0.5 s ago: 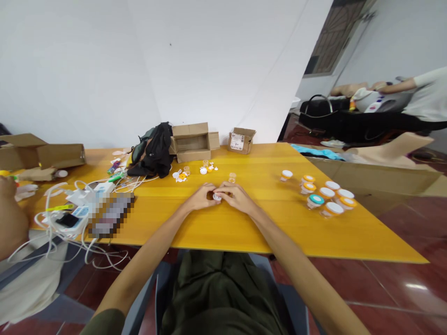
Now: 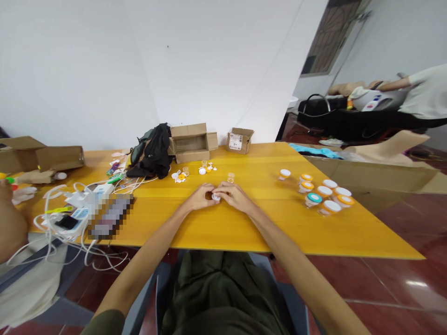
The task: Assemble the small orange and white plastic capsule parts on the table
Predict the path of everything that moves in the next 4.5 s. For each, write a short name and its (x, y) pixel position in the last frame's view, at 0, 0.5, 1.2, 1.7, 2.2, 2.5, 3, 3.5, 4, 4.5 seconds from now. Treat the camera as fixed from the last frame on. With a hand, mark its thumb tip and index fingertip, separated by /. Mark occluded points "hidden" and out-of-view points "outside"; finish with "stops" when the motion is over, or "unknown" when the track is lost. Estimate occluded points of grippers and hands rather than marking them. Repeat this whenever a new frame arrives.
orange and white capsule top: (216, 196) (215, 196) (215, 196) (216, 196) (216, 196) (216, 195) (217, 194) (213, 185) stops
left hand: (220, 201)/(215, 200) (220, 202)/(215, 201) (221, 201)/(215, 201) (221, 202)/(215, 198) (221, 201)/(215, 199) (222, 200)/(215, 199) (220, 200)/(219, 195) (218, 190)/(217, 183) stops
right hand: (214, 193)/(209, 196) (214, 193)/(209, 196) (212, 193)/(210, 196) (214, 192)/(209, 195) (213, 192)/(211, 194) (212, 192)/(213, 195) (218, 182)/(220, 190) (216, 190)/(216, 185) (217, 186)/(216, 186) (218, 182)/(215, 188)

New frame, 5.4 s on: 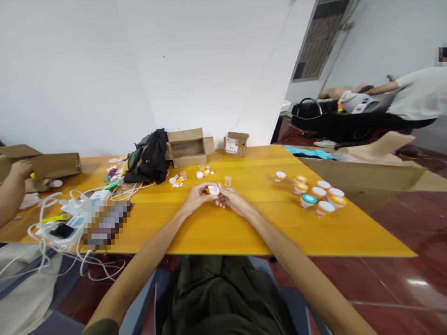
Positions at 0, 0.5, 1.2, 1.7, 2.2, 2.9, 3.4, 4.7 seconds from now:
right hand: (215, 183)/(214, 198) (213, 190)/(211, 192) (221, 179)/(222, 188) (214, 192)/(212, 193) (216, 191)/(218, 202) (212, 193)/(214, 188) (213, 194)/(213, 195) (215, 190)/(217, 187)

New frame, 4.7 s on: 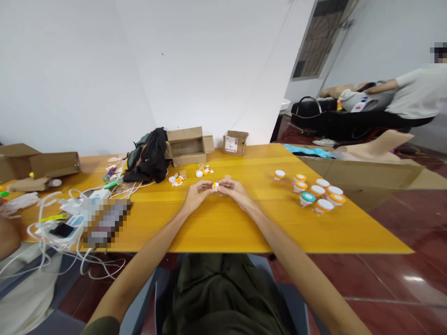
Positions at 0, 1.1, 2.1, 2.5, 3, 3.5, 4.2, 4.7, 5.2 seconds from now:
clear plastic cup: (228, 178) (228, 178) (228, 178) (227, 179) (224, 184) (219, 184) stops
left hand: (215, 191)/(214, 185) (213, 187)/(210, 185) (213, 187)/(208, 186) (208, 182)/(205, 184) (206, 181)/(202, 184) (208, 184)/(207, 179) (212, 187)/(210, 183) (212, 186)/(212, 186) (213, 189)/(212, 184)
right hand: (215, 189)/(217, 186) (217, 189)/(212, 186) (214, 186)/(216, 197) (222, 180)/(218, 182) (224, 184)/(218, 182) (215, 187)/(213, 183) (214, 187)/(213, 185) (214, 190)/(212, 187) (215, 186)/(214, 190)

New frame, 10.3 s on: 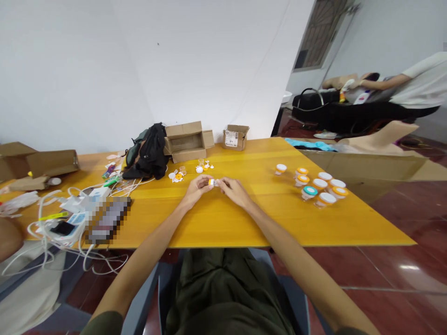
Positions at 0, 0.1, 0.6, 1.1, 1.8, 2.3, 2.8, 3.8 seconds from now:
right hand: (214, 182)/(217, 189) (213, 183)/(216, 183) (215, 181)/(217, 187) (215, 181)/(217, 188) (215, 180)/(218, 187) (214, 183)/(216, 181) stops

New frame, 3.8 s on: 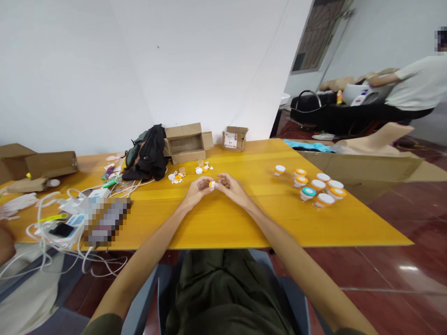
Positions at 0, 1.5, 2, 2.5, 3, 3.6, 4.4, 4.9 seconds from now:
orange and white capsule top: (212, 185) hidden (267, 173) stops
clear plastic cup: (218, 184) hidden (266, 178) stops
white round cap: (199, 170) (199, 170) (202, 173) (204, 175) (206, 178) (204, 182) (200, 183) (197, 185)
small orange and white parts: (207, 167) (207, 167) (207, 167) (210, 167) (213, 177) (212, 180) (213, 187) (214, 188)
clear plastic cup: (201, 164) (201, 164) hidden hidden hidden hidden (205, 180) (204, 181)
left hand: (216, 189)/(213, 183) (210, 185)/(201, 170) (216, 168)/(206, 160) (213, 168)/(212, 166) (215, 181)/(217, 175) (215, 187)/(217, 178) (210, 187)/(209, 178) (207, 187)/(207, 177)
right hand: (214, 184)/(215, 179) (250, 172)/(253, 163) (233, 176)/(234, 167) (228, 179)/(228, 170) (220, 180)/(213, 170) (218, 182)/(210, 179) (212, 187)/(210, 187) (214, 184)/(213, 187)

